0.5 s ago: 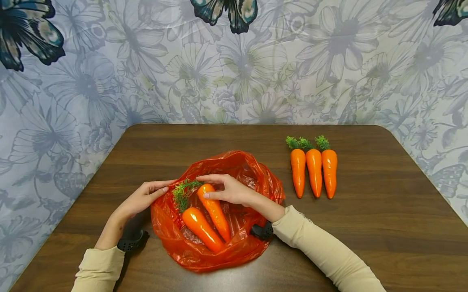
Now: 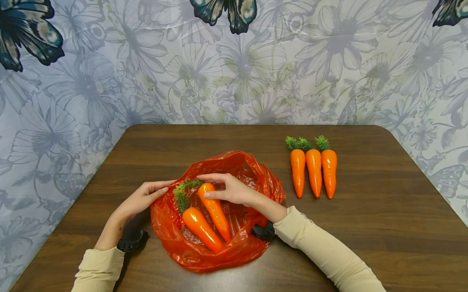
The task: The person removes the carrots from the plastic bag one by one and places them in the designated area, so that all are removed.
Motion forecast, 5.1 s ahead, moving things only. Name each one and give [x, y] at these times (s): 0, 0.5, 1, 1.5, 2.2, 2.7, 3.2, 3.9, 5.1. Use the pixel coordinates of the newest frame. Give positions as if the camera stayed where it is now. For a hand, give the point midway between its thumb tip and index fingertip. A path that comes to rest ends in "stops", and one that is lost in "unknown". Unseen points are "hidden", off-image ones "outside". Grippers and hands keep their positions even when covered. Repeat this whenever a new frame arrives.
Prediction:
orange carrot with green top: [214, 209] [216, 206] [223, 202] [235, 196] [259, 184] [282, 179] [303, 175] [343, 168] [344, 171]
right hand: [201, 187] [202, 183] [210, 176] [224, 170] [251, 156] [276, 152] [302, 148] [347, 143] [346, 150]

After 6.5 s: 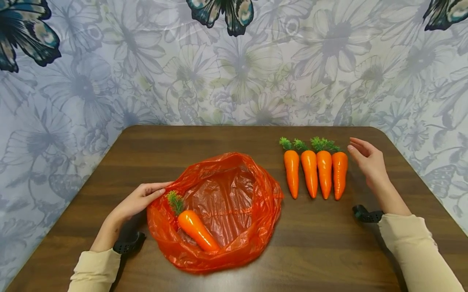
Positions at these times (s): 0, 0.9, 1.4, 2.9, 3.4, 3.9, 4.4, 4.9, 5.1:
orange carrot with green top: [196, 230] [196, 230] [194, 236] [200, 229] [202, 222] [211, 205] [236, 188] [254, 179] [263, 177]
right hand: [348, 142] [222, 160] [178, 206] [182, 222] [186, 210] [197, 190] [225, 170] [247, 161] [256, 157]

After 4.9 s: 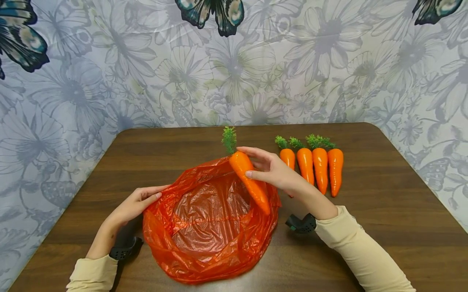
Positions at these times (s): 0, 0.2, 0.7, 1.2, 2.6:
orange carrot with green top: [249, 179] [258, 177] [280, 172] [318, 164] [354, 172]
right hand: [240, 161] [250, 157] [276, 151] [318, 144] [356, 156]

